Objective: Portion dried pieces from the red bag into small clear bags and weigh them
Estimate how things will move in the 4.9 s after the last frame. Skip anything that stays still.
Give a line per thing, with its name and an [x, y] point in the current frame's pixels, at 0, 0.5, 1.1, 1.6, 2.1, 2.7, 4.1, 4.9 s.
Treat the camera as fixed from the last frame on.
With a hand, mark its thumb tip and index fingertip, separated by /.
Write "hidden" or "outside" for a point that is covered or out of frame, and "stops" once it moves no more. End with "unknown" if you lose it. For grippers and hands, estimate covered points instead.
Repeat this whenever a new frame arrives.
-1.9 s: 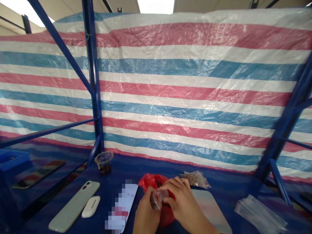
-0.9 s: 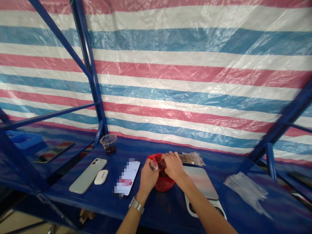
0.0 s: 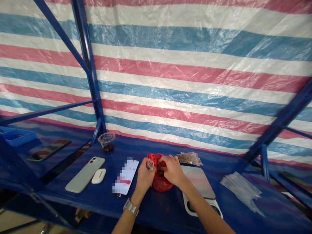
small clear zip bag: [150, 165] [154, 171] [155, 172] [154, 173] [157, 177] [155, 181] [150, 173] [195, 181]
left hand: [153, 167]/[152, 166] [155, 169]/[157, 168] [157, 173]/[158, 166] [157, 177]/[156, 165] [161, 176]/[161, 170] [160, 172]/[160, 176] [152, 175]/[151, 171] [167, 185]/[162, 165]
right hand: [165, 168]/[160, 165] [165, 168]/[161, 166] [163, 170]/[158, 170] [161, 176]/[156, 172] [167, 174]/[162, 169] [168, 174]/[161, 170] [166, 170]/[163, 163] [205, 174]/[203, 176]

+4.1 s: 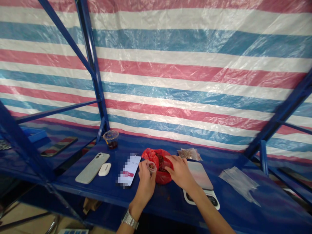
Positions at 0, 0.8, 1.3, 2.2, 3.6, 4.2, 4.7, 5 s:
small clear zip bag: [152, 168] [194, 175] [193, 174] [193, 174] [167, 161] [168, 163] stops
left hand: [153, 168]/[153, 165] [168, 177]/[163, 159] [155, 172]/[152, 160] [155, 174]/[152, 163] [160, 178]/[162, 168] [160, 178]/[161, 167] stops
right hand: [167, 165]/[164, 158] [203, 167]/[201, 170] [223, 169]/[218, 168] [210, 170]/[204, 166] [163, 152]/[161, 157] [167, 154]/[162, 157] [164, 155]/[159, 159] [165, 154]/[162, 157]

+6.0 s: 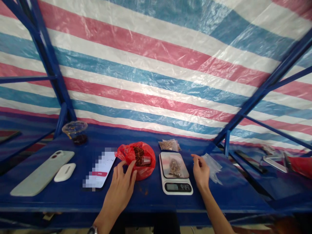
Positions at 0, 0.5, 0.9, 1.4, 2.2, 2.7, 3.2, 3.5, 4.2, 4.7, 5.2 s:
small clear zip bag: [175, 167] [175, 167] [175, 167] [175, 167] [176, 167] [161, 169] [157, 175] [157, 177] [158, 181] [158, 183] [155, 185]
left hand: [134, 173]/[135, 160] [133, 172]/[133, 161] [133, 171]/[133, 161] [133, 172]/[137, 159] [133, 171]/[134, 159] [155, 170]/[157, 162] [157, 168]/[158, 169] [156, 168]/[158, 170] [157, 173]/[158, 174] [158, 175]/[159, 177] [152, 173]/[155, 180]
right hand: [195, 156]/[191, 156] [195, 157]/[190, 157] [194, 158]/[189, 157] [194, 157]/[189, 157] [179, 156]/[177, 157] [167, 163]/[166, 159] [163, 169]/[166, 162] [164, 168]/[166, 160] [162, 172]/[163, 164] [161, 175]/[161, 166] [158, 176]/[158, 166]

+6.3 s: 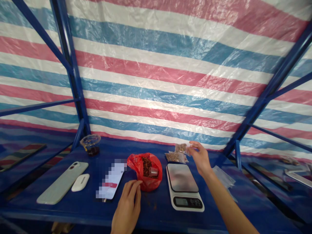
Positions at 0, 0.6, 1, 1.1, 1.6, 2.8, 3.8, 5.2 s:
small clear measuring cup: [154, 172] [154, 172] [153, 169] [152, 169] hidden hidden [161, 163] [156, 169]
small clear zip bag: [181, 150] [165, 157] [170, 156] stops
left hand: [138, 188]/[142, 181] [137, 190]/[142, 184] [136, 191]/[143, 185] [136, 191]/[142, 185] [145, 169]/[141, 158] [147, 168]/[146, 155] [138, 171]/[135, 159] [165, 190]/[165, 179]
right hand: [188, 147]/[188, 143] [167, 155]/[164, 159] [152, 170]/[150, 169] [151, 173]/[149, 169] [154, 172]/[149, 167] [156, 165]/[155, 162] [162, 165]/[159, 160] [214, 166]/[208, 169]

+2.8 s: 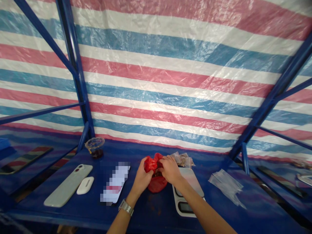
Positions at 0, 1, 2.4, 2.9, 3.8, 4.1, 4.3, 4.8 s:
small clear measuring cup: hidden [164, 166] [160, 173] [160, 173] [158, 170] [156, 175] [156, 177] [154, 173]
small clear zip bag: hidden hidden [215, 177] [162, 204] [142, 182] [150, 180] [153, 180] [149, 182]
left hand: [151, 171]/[149, 158] [142, 175]/[139, 162] [169, 195]/[169, 183] [167, 215]/[172, 194] [147, 183]/[144, 172] [151, 180]/[151, 170] [154, 183]/[153, 170] [155, 182]/[151, 174]
right hand: [160, 168]/[158, 165] [165, 168]/[163, 163] [220, 171]/[213, 173] [174, 206]/[169, 214] [158, 174]/[156, 165] [158, 180]/[153, 169] [159, 179]/[149, 173] [159, 175]/[148, 168]

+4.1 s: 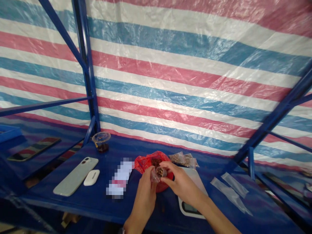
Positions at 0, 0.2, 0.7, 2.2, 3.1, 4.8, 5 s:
small clear zip bag: [155, 176] [158, 177] [154, 178] [152, 182] hidden [148, 170] [148, 170]
left hand: [155, 177]/[156, 167] [159, 180]/[158, 167] [160, 179]/[156, 171] [156, 167]/[156, 170] unknown
right hand: [164, 177]/[158, 166] [164, 176]/[155, 170] [165, 172]/[154, 164] [168, 170]/[159, 166] [163, 174]/[156, 170] [168, 168]/[159, 164] [166, 166]/[158, 163]

